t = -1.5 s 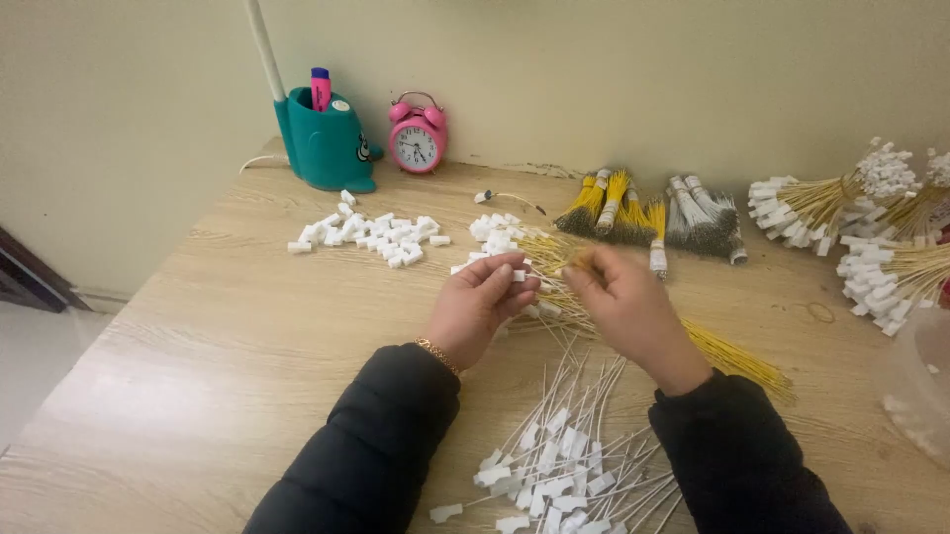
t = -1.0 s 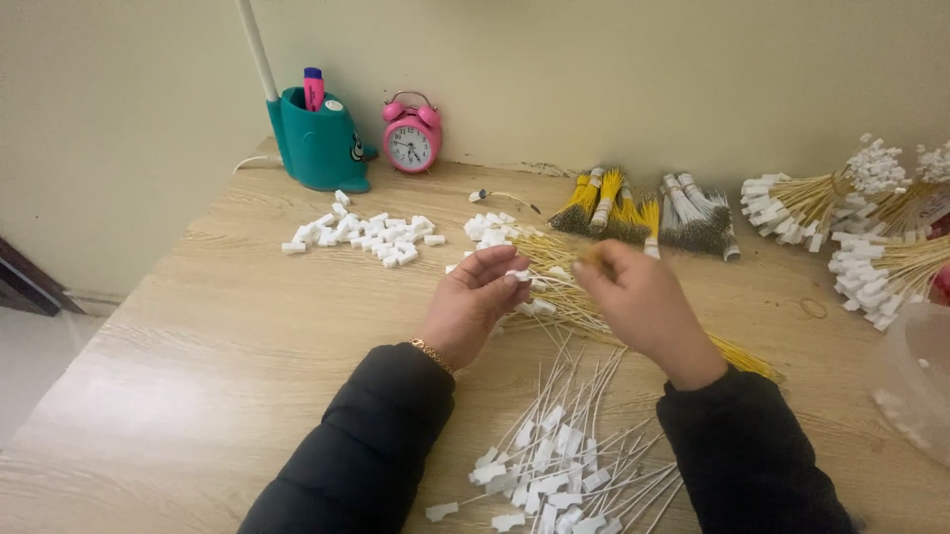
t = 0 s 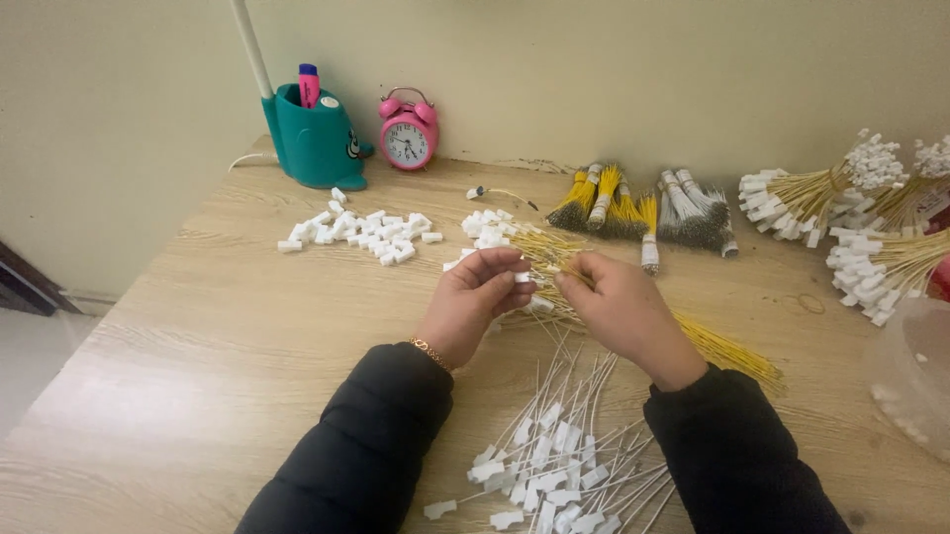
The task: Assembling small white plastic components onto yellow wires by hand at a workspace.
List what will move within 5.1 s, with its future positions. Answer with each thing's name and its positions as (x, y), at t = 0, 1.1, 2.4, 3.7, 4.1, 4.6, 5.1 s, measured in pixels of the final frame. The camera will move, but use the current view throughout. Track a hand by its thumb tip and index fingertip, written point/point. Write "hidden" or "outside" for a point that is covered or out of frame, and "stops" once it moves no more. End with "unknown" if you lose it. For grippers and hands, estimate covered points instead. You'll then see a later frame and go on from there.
small bunch of yellow wires: (576, 270) (571, 271) (607, 231) (600, 241) (587, 244) (585, 252) (582, 256)
white connector with white wire: hidden hidden hidden (517, 435) (517, 435) (513, 430) (532, 296)
left hand: (511, 277)/(519, 255) (523, 283)/(524, 254) (556, 417)/(546, 391) (508, 431)/(513, 402) (498, 418)/(502, 394) (502, 419)/(507, 408) (519, 299)/(529, 290)
right hand: (562, 281)/(561, 284) (561, 284)/(559, 287) (593, 236)/(589, 249) (588, 247)/(583, 253) (578, 256)/(572, 263) (573, 259)/(565, 263) (565, 267)/(564, 274)

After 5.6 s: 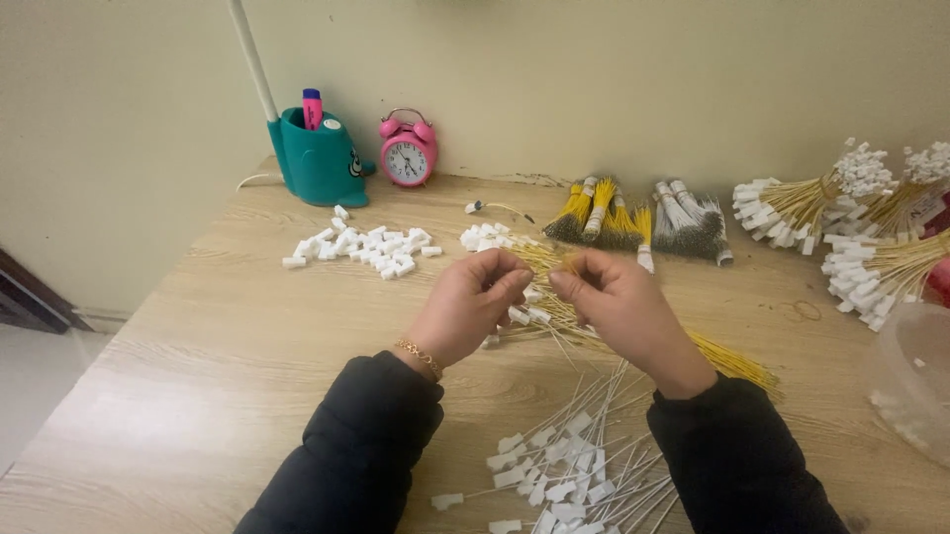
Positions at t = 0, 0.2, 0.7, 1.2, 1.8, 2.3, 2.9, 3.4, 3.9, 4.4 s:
small bunch of yellow wires: (574, 267) (585, 261) (579, 274) (577, 274) (574, 278) (570, 280) (600, 251) (635, 221) (611, 233) (580, 265)
white connector with white wire: hidden hidden hidden hidden hidden hidden hidden hidden (591, 421) (547, 308)
left hand: (525, 276)/(529, 275) (525, 281)/(529, 280) (526, 288)/(535, 270) (504, 259)/(525, 264) (515, 264)/(534, 277) (516, 265)/(534, 274) (507, 267)/(507, 266) (569, 420)/(552, 412) (589, 428)/(577, 424) (548, 316)/(557, 303)
right hand: (553, 277)/(555, 289) (566, 265)/(562, 277) (551, 279)/(548, 283) (554, 288)/(552, 293) (548, 285)/(545, 292) (551, 286)/(552, 295) (580, 252)/(570, 267) (623, 228)/(615, 238) (597, 242)/(598, 260) (572, 267)/(564, 287)

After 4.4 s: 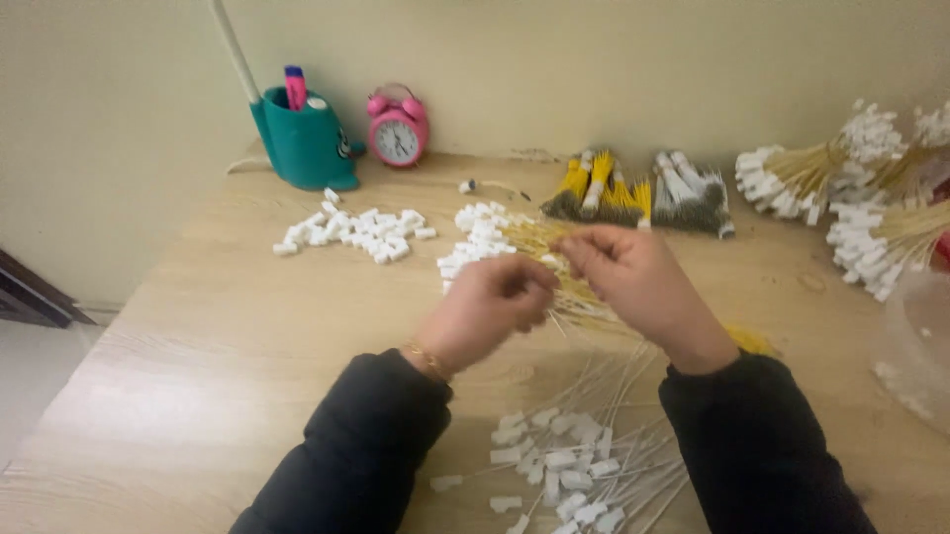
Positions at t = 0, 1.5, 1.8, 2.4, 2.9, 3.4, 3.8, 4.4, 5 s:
small bunch of yellow wires: (576, 242) (568, 253) (574, 251) (576, 252) (575, 254) (574, 251) (570, 251) (562, 255) (638, 196)
white connector with white wire: (543, 288) (524, 268) (517, 257) (516, 259) (519, 262) (524, 261) (521, 260) (528, 266) hidden
left hand: (544, 296)/(554, 282) (524, 258)/(527, 258) (510, 254)/(516, 243) (506, 255)/(522, 241) (508, 256)/(523, 242) (516, 259)/(520, 243) (511, 258)/(517, 243) (518, 261)/(524, 250) (503, 264)/(494, 232)
right hand: (567, 244)/(560, 265) (545, 262)/(544, 259) (551, 264)/(545, 266) (559, 261)/(552, 273) (560, 259)/(552, 267) (559, 259)/(560, 271) (554, 261)/(564, 282) (549, 267)/(552, 278) (622, 201)/(606, 202)

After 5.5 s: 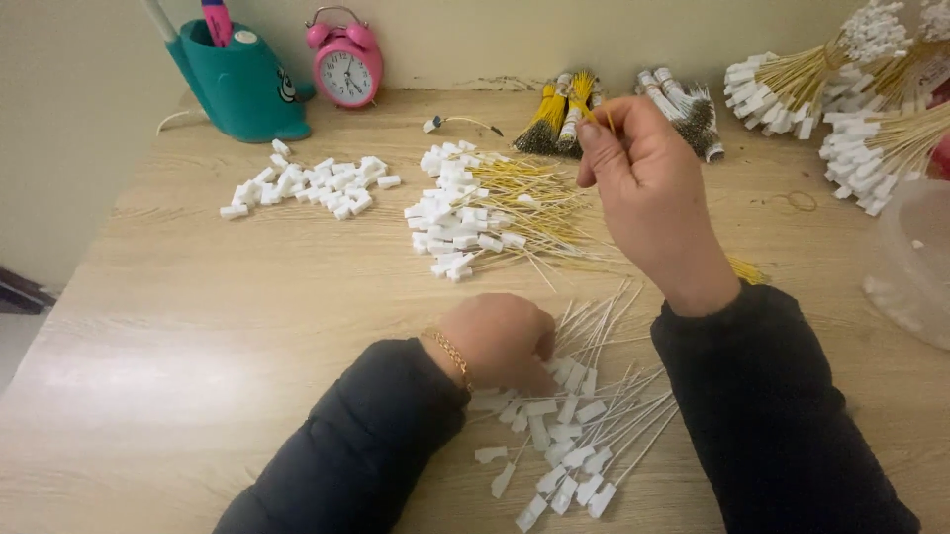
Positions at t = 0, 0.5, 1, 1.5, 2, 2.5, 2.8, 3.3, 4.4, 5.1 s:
small bunch of yellow wires: (597, 119) (568, 169) (553, 186) (559, 185) (569, 180) (565, 184) (563, 187) (555, 188) (569, 160) (544, 214)
white connector with white wire: (551, 365) (547, 275) (493, 207) (495, 205) (493, 191) (490, 195) (493, 198) (504, 202) (484, 203) (471, 197)
left hand: (551, 387)/(540, 363) (544, 284)/(546, 262) (495, 194)/(497, 184) (493, 196)/(499, 189) (478, 194)/(481, 183) (481, 204)/(478, 189) (485, 206)/(482, 190) (492, 208)/(490, 192) (475, 206)/(474, 194) (463, 207)/(462, 188)
right hand: (585, 126)/(584, 147) (545, 163)/(541, 179) (530, 188)/(524, 208) (527, 192)/(525, 201) (540, 192)/(542, 198) (539, 198)/(535, 206) (538, 198)/(540, 209) (533, 201)/(536, 218) (560, 146)/(552, 164) (527, 232)/(525, 221)

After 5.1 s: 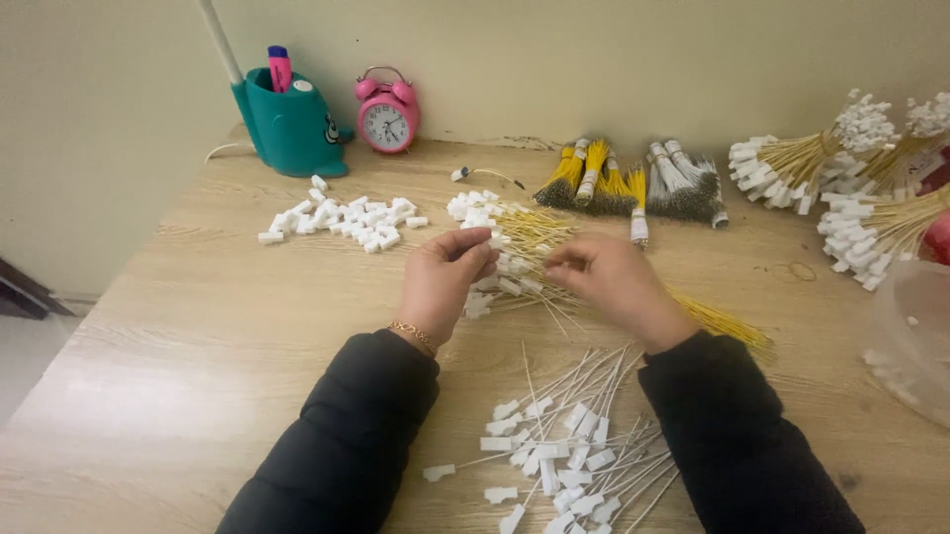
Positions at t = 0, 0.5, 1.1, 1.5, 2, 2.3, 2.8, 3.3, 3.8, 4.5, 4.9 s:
small bunch of yellow wires: (564, 263) (559, 265) (599, 204) (604, 208) (607, 211) (607, 212) (587, 242) (573, 246) stops
white connector with white wire: hidden hidden hidden hidden (554, 447) (561, 430) (537, 259) (532, 263) (533, 263) (517, 257) (518, 258)
left hand: (488, 250)/(488, 233) (494, 255)/(497, 239) (525, 403)/(518, 399) (528, 390)/(518, 391) (556, 463)/(542, 449) (552, 433)/(558, 430) (523, 262)/(540, 251) (520, 262)/(531, 252) (523, 263)/(532, 254) (504, 253)/(517, 246) (506, 255)/(518, 248)
right hand: (547, 279)/(546, 267) (553, 278)/(557, 278) (595, 210)/(589, 209) (590, 210)/(585, 219) (588, 214)/(583, 217) (588, 214)/(585, 220) (564, 250)/(562, 248) (554, 252)/(547, 251) stops

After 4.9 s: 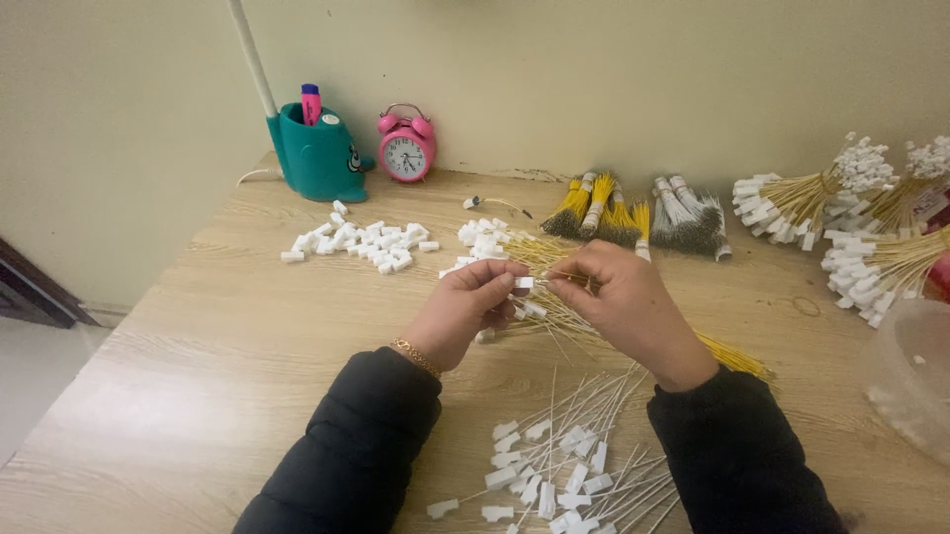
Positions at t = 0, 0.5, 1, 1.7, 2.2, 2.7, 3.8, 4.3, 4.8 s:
small bunch of yellow wires: (572, 276) (574, 275) (575, 276) (574, 277) (570, 280) (562, 284) (611, 230) (594, 246) (560, 286)
white connector with white wire: (442, 507) (442, 507) (442, 507) (442, 507) (442, 507) (442, 507) (442, 507) (434, 480) (494, 302)
left hand: (512, 278)/(523, 273) (510, 278)/(522, 274) (506, 278)/(520, 272) (509, 281)/(522, 275) (511, 281)/(524, 276) (516, 283)/(524, 277) (510, 363)/(520, 335) (431, 484)/(425, 482) (488, 306)/(507, 300)
right hand: (556, 282)/(550, 278) (553, 282)/(559, 286) (554, 280)/(559, 290) (554, 280)/(558, 289) (546, 289)/(554, 290) (543, 286)/(550, 292) (601, 227)/(609, 230) (578, 249)/(581, 257) (544, 293)/(545, 295)

